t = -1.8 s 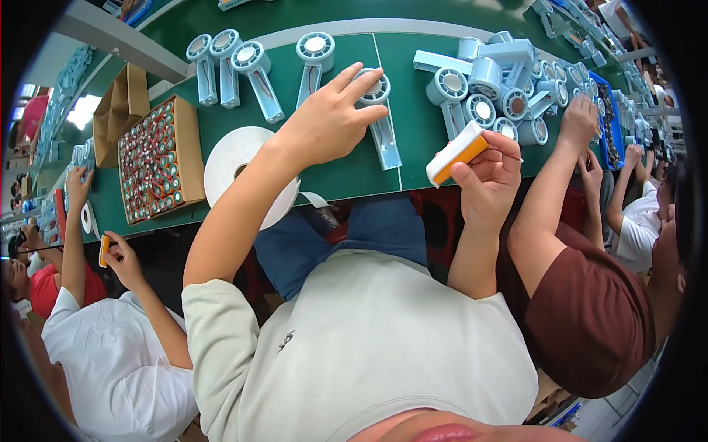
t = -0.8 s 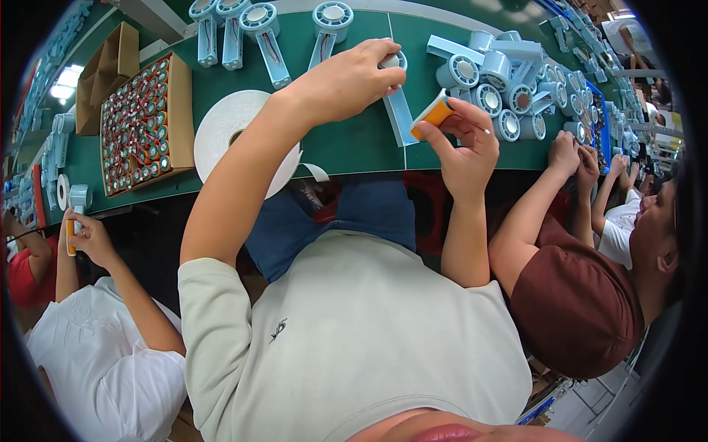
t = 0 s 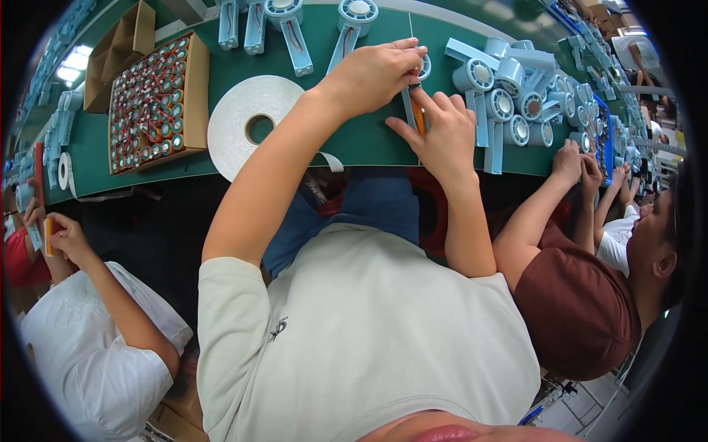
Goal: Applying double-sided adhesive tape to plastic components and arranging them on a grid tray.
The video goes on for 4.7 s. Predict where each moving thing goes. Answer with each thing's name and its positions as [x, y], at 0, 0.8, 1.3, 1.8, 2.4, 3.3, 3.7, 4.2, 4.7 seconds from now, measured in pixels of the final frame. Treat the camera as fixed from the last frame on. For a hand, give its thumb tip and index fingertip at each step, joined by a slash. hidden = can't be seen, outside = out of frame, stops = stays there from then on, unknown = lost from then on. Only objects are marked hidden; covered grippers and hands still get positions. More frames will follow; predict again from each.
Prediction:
white double-sided tape roll: [260, 129] [219, 145] [146, 202] [150, 221] [174, 181] [189, 160] [183, 182] [220, 175] [233, 169]
orange battery: [420, 119] [414, 83] stops
light blue fan housing: [412, 93] [409, 59] stops
bunch of orange batteries: hidden hidden hidden [167, 112] [150, 104] [216, 79] stops
orange battery: hidden hidden hidden hidden hidden [231, 109] [277, 123] [303, 162] [307, 169]
left hand: [410, 75]/[406, 71] [266, 202]/[250, 167] [191, 229]/[126, 214] [200, 239]/[137, 230] [239, 145]/[176, 186] [237, 142]/[192, 162] [242, 174]/[184, 191] [270, 204]/[251, 191] [283, 203]/[279, 184]
right hand: [401, 113]/[410, 92] [331, 211]/[323, 210] [180, 109]/[187, 91] [163, 122]/[168, 106] [142, 66]/[152, 60] [245, 114]/[245, 88] [257, 135]/[251, 103] [305, 187]/[292, 150] [304, 191]/[306, 166]

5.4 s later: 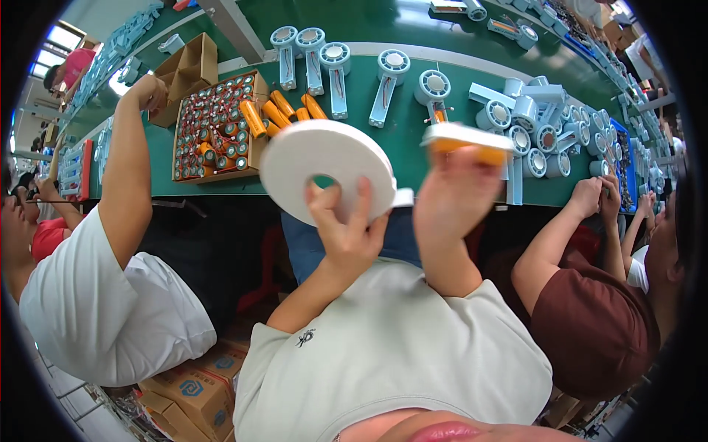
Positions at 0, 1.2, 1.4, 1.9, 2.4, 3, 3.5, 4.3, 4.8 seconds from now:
white double-sided tape roll: [327, 175] [291, 128] [291, 128] [291, 128] [291, 128] [291, 128] [291, 128] [219, 148] [193, 200]
orange battery: [440, 116] [440, 116] [440, 116] [440, 116] [440, 116] [440, 116] [440, 81] [389, 16] [389, 16]
light blue fan housing: [435, 99] [435, 99] [435, 99] [435, 99] [435, 99] [435, 99] [437, 66] [385, 5] [385, 5]
light blue fan housing: [387, 82] [405, 120] [405, 121] [402, 124] [395, 123] [401, 123] [410, 69] [367, 9] [367, 9]
orange battery: [467, 148] [474, 145] [466, 145] [418, 137] [405, 145] [408, 141] [419, 85] [375, 19] [375, 19]
left hand: [377, 204]/[357, 172] [392, 125]/[401, 111] [393, 126]/[399, 118] [402, 109]/[402, 103] [404, 110]/[405, 101] [404, 115]/[407, 104] [372, 142]/[383, 110] [266, 198]/[228, 150] [248, 237]/[181, 205]
right hand: [480, 157]/[497, 138] [463, 159]/[494, 131] [456, 158]/[484, 130] [416, 150]/[426, 129] [407, 150]/[414, 131] [403, 161]/[414, 136] [417, 96]/[430, 81] [325, 205]/[320, 209] [321, 144]/[342, 144]

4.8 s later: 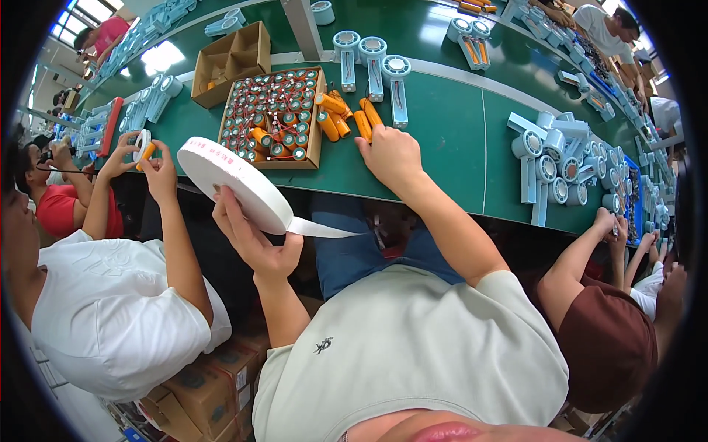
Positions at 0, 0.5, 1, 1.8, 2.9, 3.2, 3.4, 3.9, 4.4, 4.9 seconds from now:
white double-sided tape roll: [236, 186] [283, 186] [323, 183] [377, 183] [402, 160] stops
orange battery: [363, 126] [391, 161] [407, 201] [535, 164] [571, 206] [561, 199] [552, 190] [526, 179] [507, 179] [510, 181]
light blue fan housing: [527, 156] [527, 156] [527, 156] [527, 156] [503, 159] [503, 162] stops
left hand: [293, 230]/[229, 187] [329, 232]/[289, 187] [364, 229]/[350, 191] [414, 216]/[406, 183] [475, 150]/[491, 145] [475, 155]/[486, 157] [477, 160]/[486, 159] [491, 157]/[491, 159] [495, 156]/[495, 156] [489, 161]/[493, 160]
right hand: [365, 150]/[384, 153] [397, 176]/[399, 171] [401, 216]/[402, 193] [518, 176]/[525, 161] [555, 220]/[573, 204] [542, 212]/[563, 197] [532, 201]/[553, 186] [502, 192]/[516, 177] [492, 192]/[496, 171] [486, 186]/[493, 168]

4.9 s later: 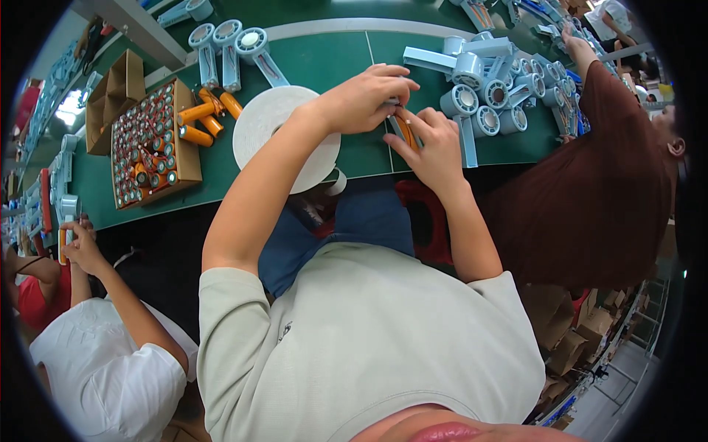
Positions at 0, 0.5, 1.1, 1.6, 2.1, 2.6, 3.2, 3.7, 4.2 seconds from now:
white double-sided tape roll: [285, 139] [285, 139] [251, 135] [134, 179] [154, 199] [233, 165] [248, 165] [265, 150] [292, 129]
orange battery: [406, 133] [399, 118] outside stops
light blue fan housing: [396, 115] [387, 95] outside stops
orange battery: [232, 106] [232, 106] [232, 106] [232, 106] [272, 129] [323, 171] [317, 162] [364, 141] [518, 157]
left hand: [392, 109]/[397, 107] [368, 115]/[393, 103] [272, 194]/[277, 144] [198, 203]/[138, 173] [218, 226]/[152, 199] [283, 208]/[263, 175] [304, 204]/[293, 171] [325, 178]/[301, 148] [364, 136]/[351, 111]
right hand: [397, 138]/[401, 116] [394, 139]/[398, 119] [321, 26]/[316, 12] [298, 243]/[302, 241] [283, 137]/[295, 126] [325, 190]/[321, 158] [316, 183]/[317, 158] [381, 142]/[400, 124] [518, 167]/[530, 147]

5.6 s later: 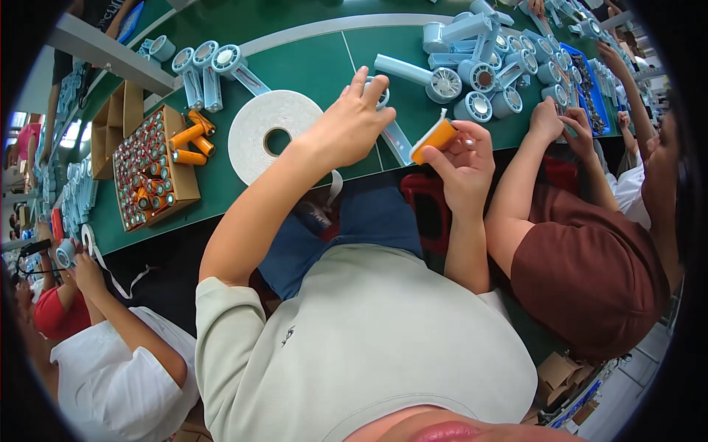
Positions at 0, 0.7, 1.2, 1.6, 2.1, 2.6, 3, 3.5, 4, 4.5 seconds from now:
white double-sided tape roll: [278, 140] [278, 140] [278, 140] [278, 140] [278, 140] [278, 140] [282, 138] [291, 155] [246, 170] [212, 218]
orange battery: [434, 140] [384, 144] [382, 145] [373, 140] [379, 143] [393, 141] [332, 18] outside stops
light blue fan housing: [386, 119] [378, 123] [375, 124] [368, 125] [370, 126] [380, 115] [324, 4] outside stops
pair of light blue fan housings: hidden hidden hidden hidden hidden outside outside outside outside [260, 76]
left hand: [373, 117]/[378, 116] [384, 109]/[379, 110] [385, 110]/[381, 109] [387, 110]/[379, 114] [380, 113]/[384, 112] [373, 133]/[391, 129] [294, 147]/[300, 128] [291, 205]/[298, 152] [269, 219]/[256, 175] [247, 256]/[210, 226]
right hand: [429, 152]/[457, 124] [399, 153]/[400, 132] [392, 142]/[396, 125] [392, 144]/[395, 127] [390, 141]/[393, 122] [408, 161]/[407, 149] [337, 38]/[353, 39] outside outside [284, 63]/[265, 72]

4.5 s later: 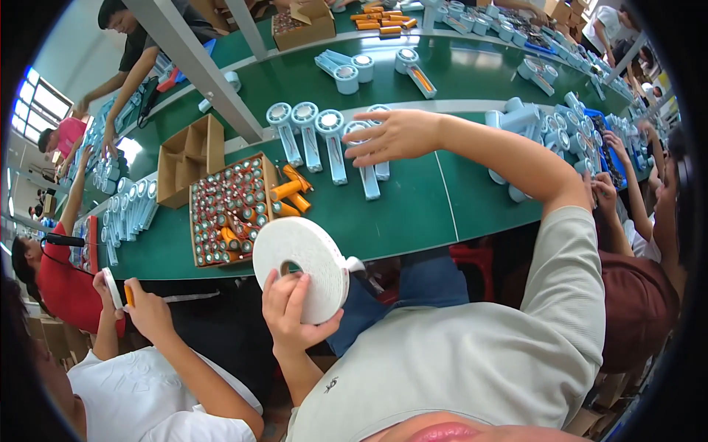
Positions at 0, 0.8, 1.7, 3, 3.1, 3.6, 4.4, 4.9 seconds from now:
white double-sided tape roll: [300, 270] [296, 263] [300, 285] [314, 288] [316, 287] [327, 276] [257, 308] [271, 296]
pair of light blue fan housings: [345, 70] [395, 75] [417, 150] stops
light blue fan housing: [493, 158] [493, 158] [470, 159] [458, 163] stops
orange battery: hidden hidden [289, 212] [289, 212] [289, 212] [289, 212] [288, 206] [360, 231]
left hand: [334, 309]/[309, 277] [333, 310]/[296, 272] [340, 336]/[300, 293] [358, 332]/[316, 296] [361, 330]/[320, 296] [376, 316]/[343, 283] [315, 328]/[253, 312] [323, 325]/[269, 304]
right hand: [378, 138]/[362, 144] [423, 82]/[403, 64] [463, 167]/[454, 161] [419, 244]/[428, 224] [425, 244]/[431, 227] [403, 293]/[385, 284] [297, 209]/[297, 197] [372, 230]/[367, 217]

